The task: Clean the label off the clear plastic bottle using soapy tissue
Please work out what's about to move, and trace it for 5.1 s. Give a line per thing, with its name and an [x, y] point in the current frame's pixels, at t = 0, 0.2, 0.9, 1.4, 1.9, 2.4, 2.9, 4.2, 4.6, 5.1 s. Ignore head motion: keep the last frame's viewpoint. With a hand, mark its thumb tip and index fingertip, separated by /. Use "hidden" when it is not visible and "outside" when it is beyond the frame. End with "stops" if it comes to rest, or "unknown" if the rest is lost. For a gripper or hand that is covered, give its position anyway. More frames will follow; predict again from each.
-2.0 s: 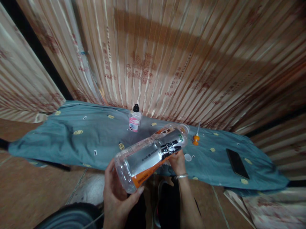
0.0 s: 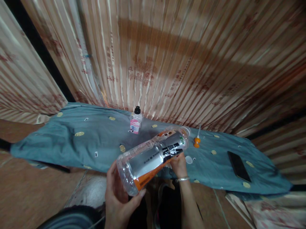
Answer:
right hand: [166, 153]/[171, 148] [166, 154]/[171, 150] [166, 153]/[171, 150] [166, 153]/[172, 149] [166, 153]/[171, 150] [166, 153]/[173, 151] stops

